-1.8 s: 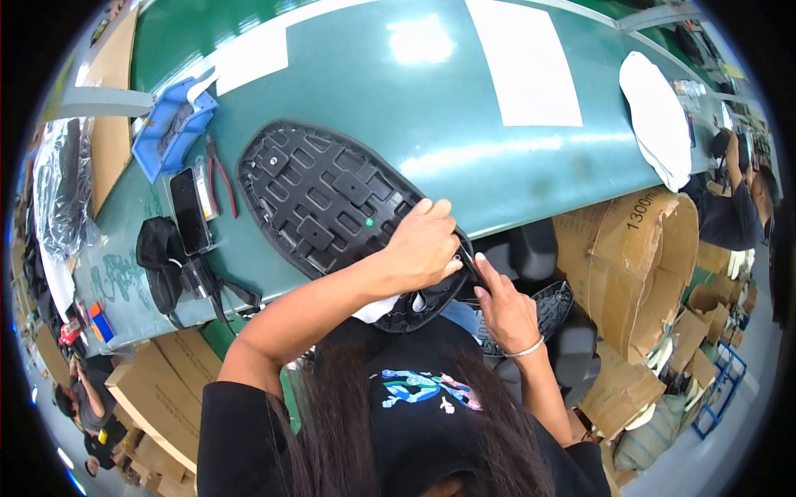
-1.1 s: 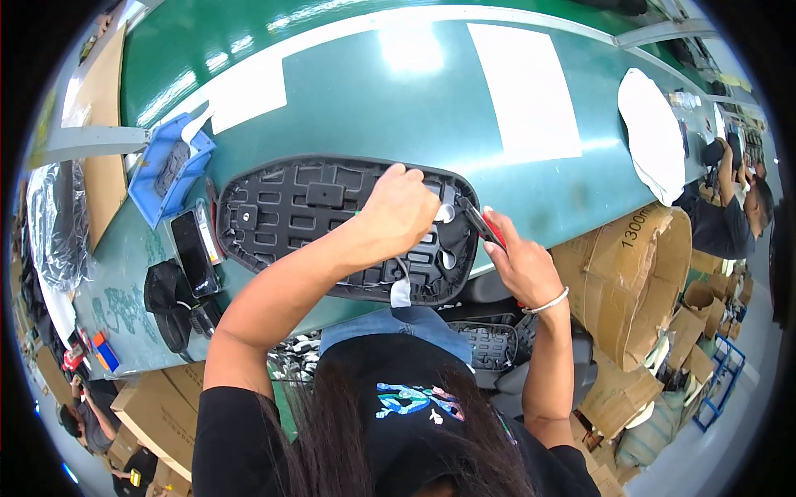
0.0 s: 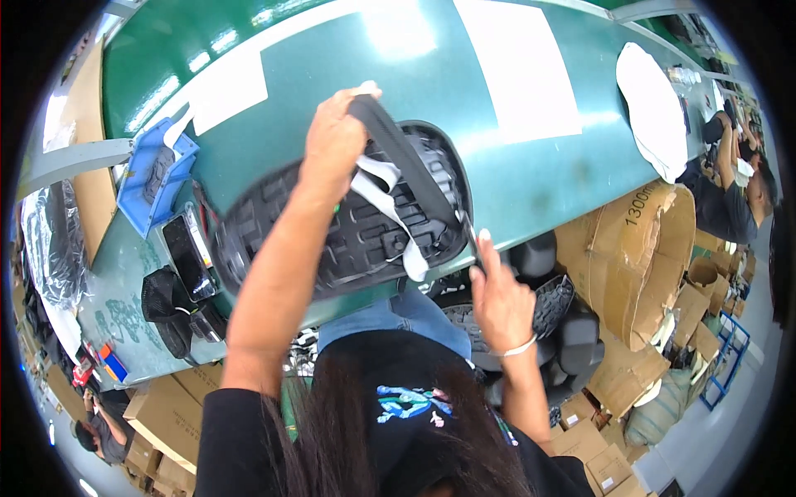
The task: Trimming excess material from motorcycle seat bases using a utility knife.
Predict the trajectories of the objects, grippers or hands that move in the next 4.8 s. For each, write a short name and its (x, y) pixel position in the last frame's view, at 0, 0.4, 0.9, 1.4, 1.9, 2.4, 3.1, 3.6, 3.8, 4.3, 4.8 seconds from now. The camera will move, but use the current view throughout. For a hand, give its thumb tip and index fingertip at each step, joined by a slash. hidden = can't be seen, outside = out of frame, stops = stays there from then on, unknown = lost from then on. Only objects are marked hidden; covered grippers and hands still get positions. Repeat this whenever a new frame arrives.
black motorcycle seat: (348, 217) (373, 249) (359, 232) outside outside outside outside hidden hidden hidden hidden
black motorcycle seat: hidden hidden hidden (488, 325) (469, 325) (509, 327) (358, 246) (355, 255) (354, 252) (352, 260) (351, 244)
red utility knife: (474, 242) (459, 179) (471, 215) (501, 321) (482, 358) (527, 355) (435, 186) (430, 234) (443, 248) (461, 287) (478, 314)
black and white trim strip: (392, 149) (340, 128) (346, 205) (378, 198) hidden hidden hidden hidden hidden hidden hidden
black and white trim strip: hidden hidden hidden hidden hidden hidden hidden (387, 222) (384, 205) (387, 239) (374, 241)
left hand: (366, 88)/(386, 97) (307, 81)/(365, 141) (328, 226)/(314, 212) (384, 262)/(389, 253) (413, 338)/(406, 332) (443, 325)/(436, 310) (392, 231)/(372, 223) (392, 220)/(386, 236) (402, 205)/(399, 219) (403, 247)/(413, 271) (455, 304)/(441, 285)
right hand: (475, 274)/(487, 233) (470, 206)/(456, 161) (451, 226)/(462, 217) (485, 323)/(497, 326) (475, 347)/(480, 360) (520, 351)/(531, 352) (427, 209)/(431, 189) (451, 261)/(437, 225) (463, 274)/(451, 238) (464, 304)/(464, 274) (477, 329)/(482, 299)

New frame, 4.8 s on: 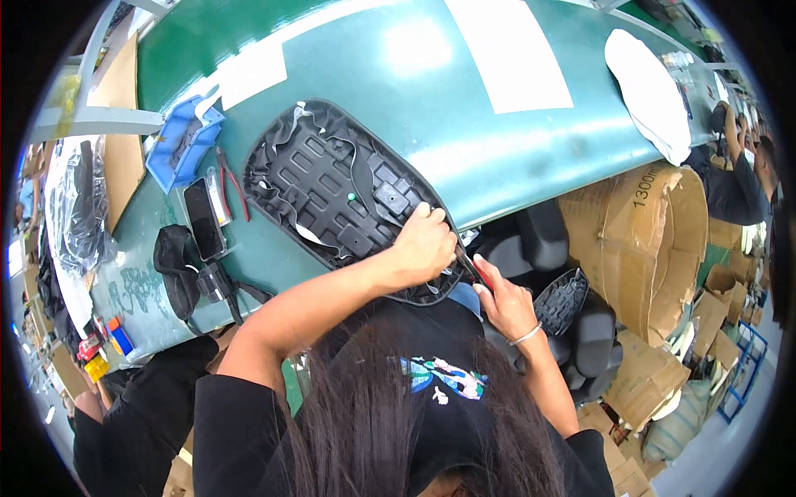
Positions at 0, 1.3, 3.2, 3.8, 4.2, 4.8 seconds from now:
black motorcycle seat: (352, 201) (332, 161) (326, 120) (341, 157) (362, 213) (341, 217)
black motorcycle seat: hidden hidden outside (524, 119) stops
red utility knife: (478, 271) (479, 187) outside (617, 176) (465, 205) (385, 177)
black and white trim strip: (373, 199) (336, 124) (312, 109) (304, 132) (306, 196) (304, 220)
left hand: (454, 262)/(439, 243) (417, 157)/(426, 145) (303, 104)/(302, 93) (289, 134)/(276, 113) (300, 224)/(271, 179) (363, 193)/(351, 210)
right hand: (477, 287)/(480, 255) (480, 199)/(482, 166) outside (595, 161)/(601, 163) (453, 220)/(461, 194) (407, 191)/(384, 161)

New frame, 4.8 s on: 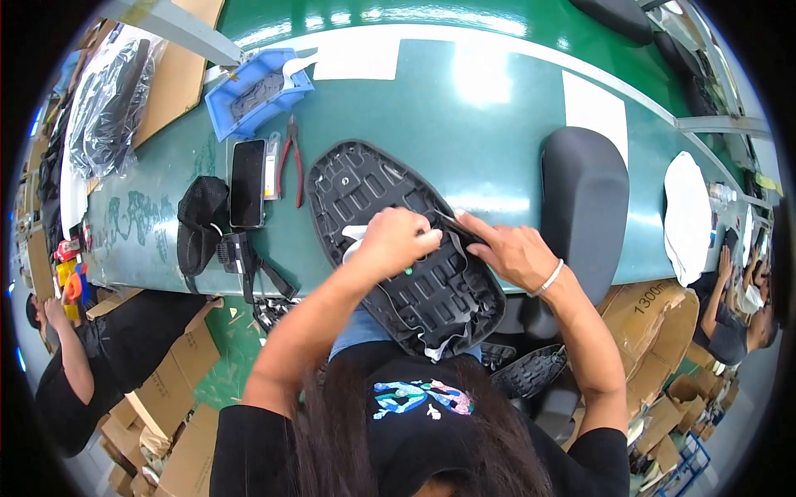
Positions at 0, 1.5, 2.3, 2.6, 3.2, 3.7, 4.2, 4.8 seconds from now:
black motorcycle seat: (404, 248) (417, 225) (421, 190) (442, 218) (461, 162) (458, 123) (451, 203) (453, 193)
red utility knife: (460, 229) (503, 304) (498, 300) (544, 207) (525, 223) (521, 200) (563, 221) (530, 196)
black and white trim strip: (367, 236) (441, 226) (500, 185) (452, 168) (458, 119) (391, 79) (436, 162) (443, 156)
left hand: (435, 235)/(416, 245) (502, 277)/(486, 271) (511, 163)/(495, 165) (452, 139)/(438, 153) (482, 88)/(469, 111) (385, 42)/(390, 70) (532, 192)/(506, 177) (509, 183)/(498, 187)
right hand: (474, 250)/(465, 214) (495, 326)/(514, 297) (486, 317)/(512, 290) (547, 225)/(546, 199) (528, 250)/(538, 209) (531, 230)/(524, 188) (560, 223)/(578, 205) (535, 224)/(533, 184)

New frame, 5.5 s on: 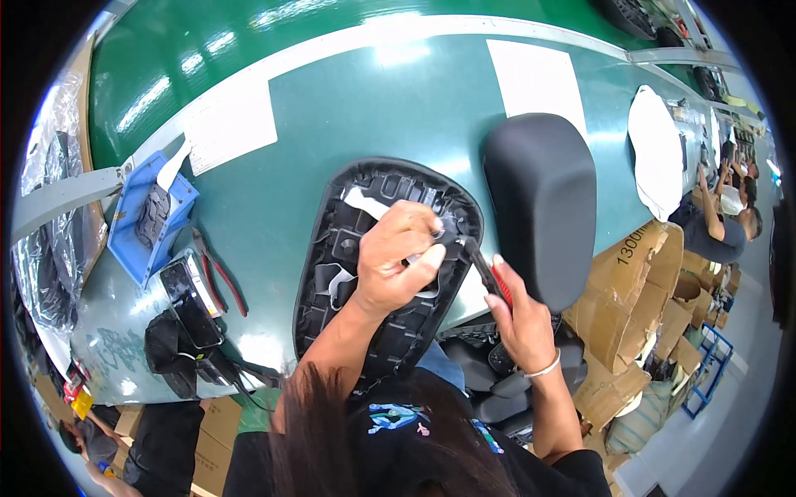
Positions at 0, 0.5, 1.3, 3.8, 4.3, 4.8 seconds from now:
black motorcycle seat: (383, 273) (391, 267) (380, 264) (627, 138) stops
red utility knife: (494, 278) (490, 263) (490, 264) hidden (257, 360) (324, 308)
red-handled pliers: (215, 270) (215, 270) (215, 270) (215, 270) (215, 270) (345, 275)
black and white trim strip: (369, 217) (369, 202) (297, 234) (140, 146) stops
left hand: (434, 249)/(417, 257) (466, 248)/(443, 242) (137, 281)/(119, 278) (388, 126)/(378, 124) (245, 362)/(256, 342) (314, 306)/(328, 291)
right hand: (486, 294)/(498, 253) (485, 281)/(492, 241) (468, 270)/(481, 250) (632, 144)/(652, 127) (244, 280)/(245, 257) (387, 261)/(381, 253)

